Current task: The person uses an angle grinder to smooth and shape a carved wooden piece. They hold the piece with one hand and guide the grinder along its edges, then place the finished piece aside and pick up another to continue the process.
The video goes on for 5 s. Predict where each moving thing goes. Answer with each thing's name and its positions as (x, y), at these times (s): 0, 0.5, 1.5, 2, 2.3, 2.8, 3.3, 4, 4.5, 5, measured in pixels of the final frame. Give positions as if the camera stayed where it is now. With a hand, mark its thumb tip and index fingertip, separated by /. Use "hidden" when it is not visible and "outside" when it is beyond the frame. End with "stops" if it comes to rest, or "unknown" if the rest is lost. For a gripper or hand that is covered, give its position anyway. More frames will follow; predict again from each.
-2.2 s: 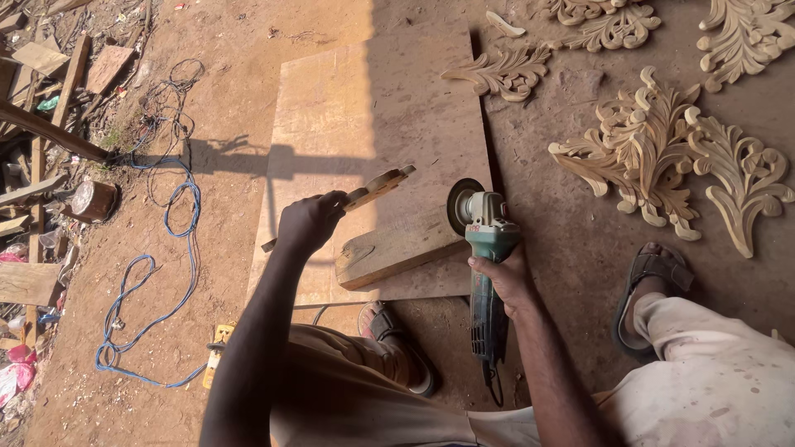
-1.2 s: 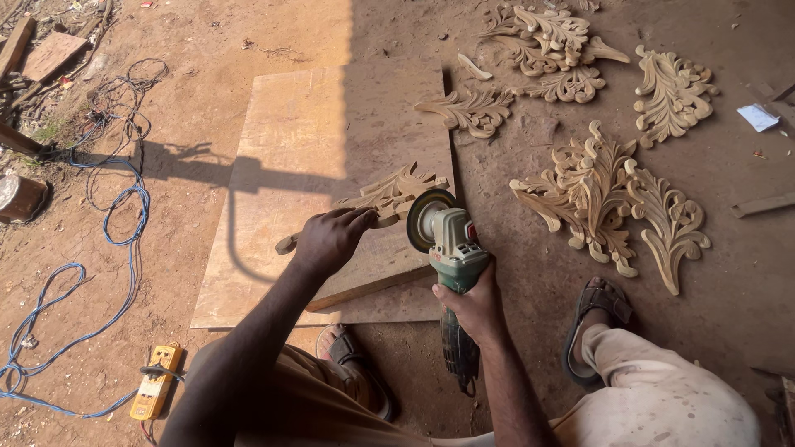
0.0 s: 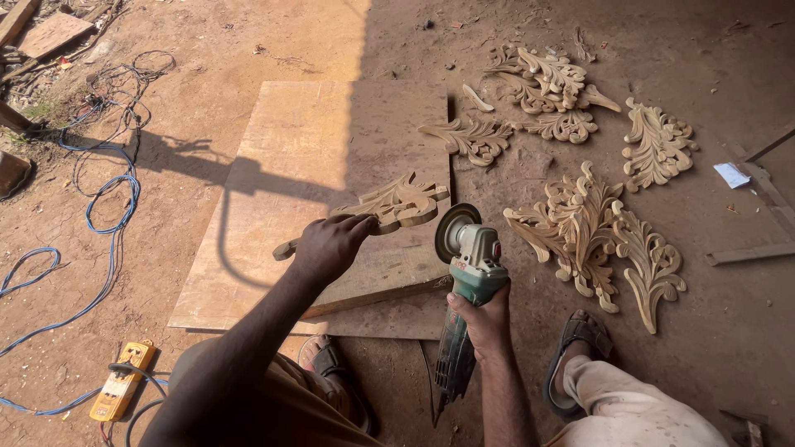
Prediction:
green angle grinder: (470, 288) (462, 288) (470, 290) (465, 294) (466, 293) (512, 286) (522, 284) (471, 283) (460, 287) (461, 288)
carved wooden leaf ornament: (385, 209) (386, 204) (397, 195) (397, 192) (398, 194) (375, 246) (391, 251) (379, 198) (406, 216) (410, 221)
left hand: (362, 228)/(373, 217) (366, 228)/(376, 216) (359, 233)/(373, 218) (357, 232)/(376, 217) (355, 235)/(372, 223) (371, 307)/(374, 283) (404, 220)/(374, 196) (365, 165)/(344, 156) (398, 194)/(376, 182) (404, 197)/(383, 186)
right hand: (450, 296)/(478, 266) (442, 299)/(468, 267) (458, 300)/(468, 271) (456, 308)/(454, 281) (461, 301)/(455, 282) (513, 278)/(512, 270) (519, 282)/(516, 279) (458, 281)/(466, 268) (444, 290)/(471, 272) (444, 291)/(474, 275)

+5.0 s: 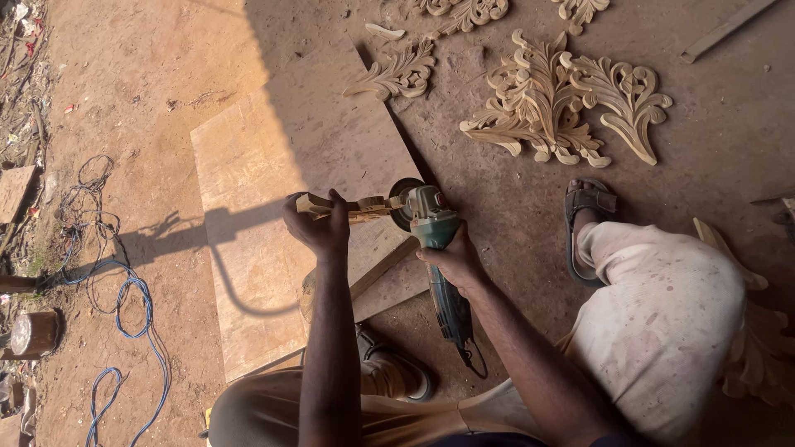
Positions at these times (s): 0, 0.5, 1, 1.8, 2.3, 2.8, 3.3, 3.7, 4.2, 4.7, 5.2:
green angle grinder: (437, 242) (437, 244) (440, 237) (429, 246) (443, 242) (433, 242) (452, 240) (456, 238) (443, 242) (454, 238) (449, 237)
carved wooden leaf ornament: (352, 210) (321, 215) (327, 213) (320, 214) (296, 223) (314, 219) (302, 223) (316, 223) (344, 215) (344, 209) (332, 211)
left hand: (333, 191)/(306, 194) (279, 206)/(256, 211) (297, 199)/(280, 212) (289, 200)/(271, 213) (249, 217)/(226, 225) (284, 203)/(269, 213) (243, 230)/(216, 238) (272, 214)/(232, 217) (326, 200)/(301, 202) (324, 193)/(299, 197) (360, 190)/(333, 199)
right hand: (421, 254)/(446, 221) (422, 254)/(432, 225) (424, 254)/(447, 214) (416, 268)/(434, 226) (430, 259)/(449, 213) (421, 261)/(442, 217) (438, 251)/(448, 217) (441, 246)/(461, 209) (430, 255)/(448, 217) (439, 248)/(456, 217) (434, 255)/(454, 214)

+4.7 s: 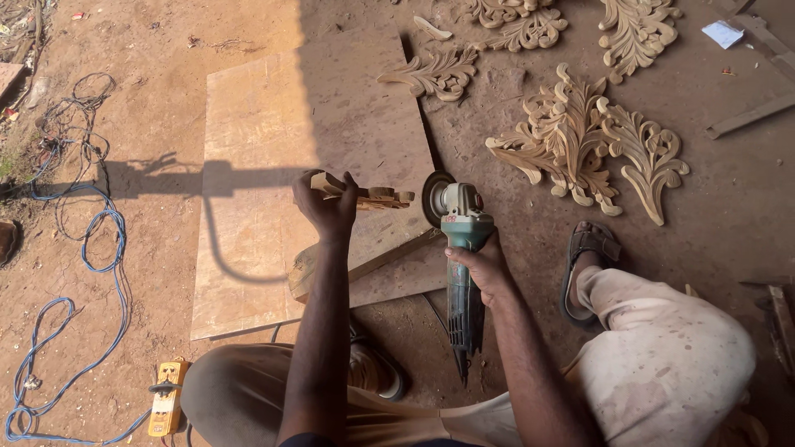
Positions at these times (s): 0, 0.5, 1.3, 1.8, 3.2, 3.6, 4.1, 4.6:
green angle grinder: (465, 246) (459, 243) (458, 239) (470, 242) (472, 244) (482, 244) (471, 253) (469, 266)
carved wooden leaf ornament: (364, 195) (355, 194) (349, 197) (366, 212) (378, 218) (385, 219) (373, 227) (372, 225)
left hand: (346, 174)/(322, 174) (385, 180)/(358, 182) (412, 184)/(394, 188) (390, 191)/(360, 190) (389, 198)/(356, 192) (402, 202)/(383, 192) (410, 215)/(397, 205) (410, 219)/(395, 209)
right hand: (449, 252)/(469, 225) (442, 258)/(467, 223) (441, 258)/(479, 217) (455, 256)/(482, 223) (457, 254)/(479, 223) (466, 254)/(496, 224) (457, 263)/(485, 236) (452, 269)/(466, 251)

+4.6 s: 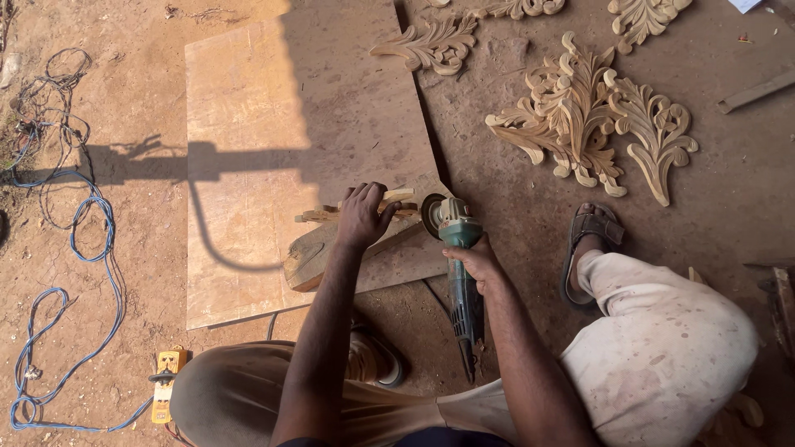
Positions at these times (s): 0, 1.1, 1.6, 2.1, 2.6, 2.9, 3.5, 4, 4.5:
green angle grinder: (461, 248) (456, 249) (482, 240) (487, 243) (485, 245) (485, 243) (483, 240) (535, 253) (550, 237)
carved wooden leaf ornament: (361, 209) (357, 207) (379, 205) (382, 207) (382, 208) (368, 204) (359, 193) (401, 225) (406, 223)
left hand: (401, 202)/(385, 192) (398, 197)/(386, 188) (438, 201)/(440, 189) (440, 202)/(440, 193) (439, 207)/(437, 195) (382, 188)/(372, 179) (344, 199)/(329, 204) (385, 263)/(370, 227) (373, 273)/(373, 232)
right hand: (444, 252)/(458, 233) (441, 252)/(445, 246) (465, 253)/(501, 224) (470, 253)/(504, 228) (468, 251)/(496, 232) (470, 246)/(495, 230) (465, 244)/(473, 232) (525, 237)/(548, 234) (537, 231)/(560, 219)

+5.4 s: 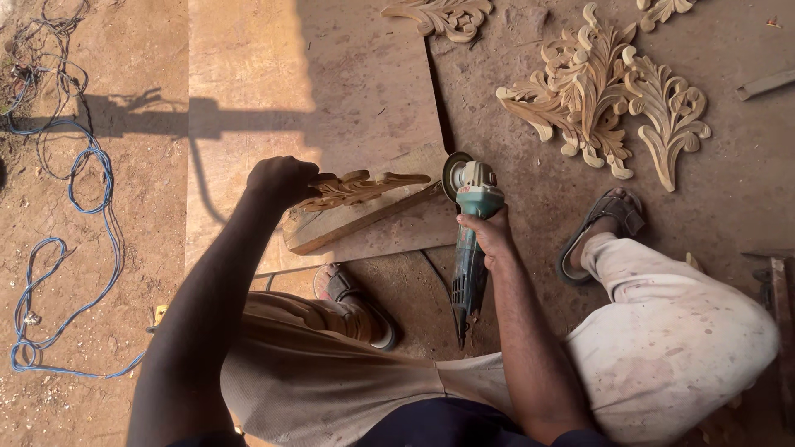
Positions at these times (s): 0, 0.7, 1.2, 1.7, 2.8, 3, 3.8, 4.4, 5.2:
green angle grinder: (476, 219) (438, 225) (460, 229) (438, 223) (477, 234) (471, 229) (439, 227) (466, 231) (468, 222)
carved wooden leaf ornament: (350, 190) (341, 200) (344, 202) (340, 203) (348, 200) (346, 198) (337, 203) (341, 202) (341, 196)
left hand: (319, 189)/(308, 185) (305, 202)/(297, 198) (299, 205)/(294, 201) (302, 205)/(298, 201) (298, 205)/(294, 200) (295, 204)/(291, 199) stops
right hand: (458, 218)/(467, 201) (422, 234)/(450, 206) (443, 232)/(465, 214) (422, 233)/(434, 213) (460, 235)/(488, 220) (455, 233)/(474, 218) (423, 237)/(451, 208) (450, 236)/(481, 216) (452, 224)/(467, 210)

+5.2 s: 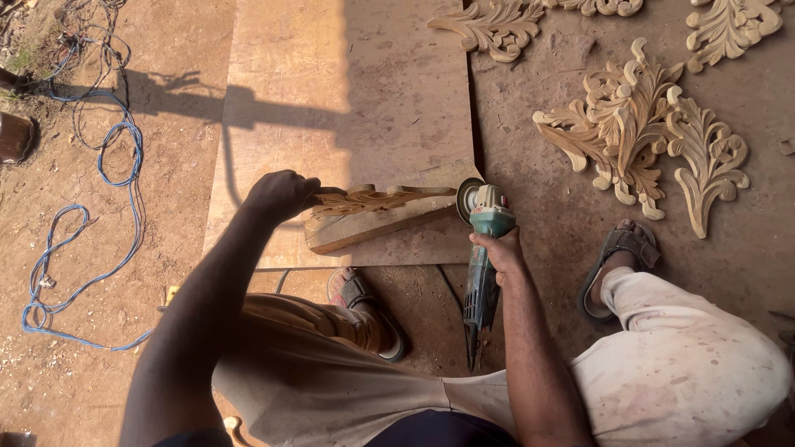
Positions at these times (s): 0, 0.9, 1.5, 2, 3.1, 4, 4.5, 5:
green angle grinder: (488, 236) (457, 234) (487, 220) (485, 222) (482, 230) (482, 234) (476, 234) (471, 238)
carved wooden leaf ornament: (365, 199) (372, 194) (372, 183) (395, 184) (444, 203) (456, 205) (451, 201) (418, 192)
left hand: (319, 201)/(311, 195) (365, 175)/(355, 176) (357, 165)/(345, 151) (411, 190)/(388, 179) (470, 184)/(462, 175) (463, 216)/(460, 202) (459, 215)/(455, 200) (421, 184)/(418, 173)
right hand: (472, 237)/(488, 224) (440, 242)/(465, 211) (467, 225)/(494, 197) (464, 232)/(503, 198) (470, 255)/(507, 216) (470, 263)/(506, 231) (464, 265)/(498, 232) (456, 259)/(476, 222)

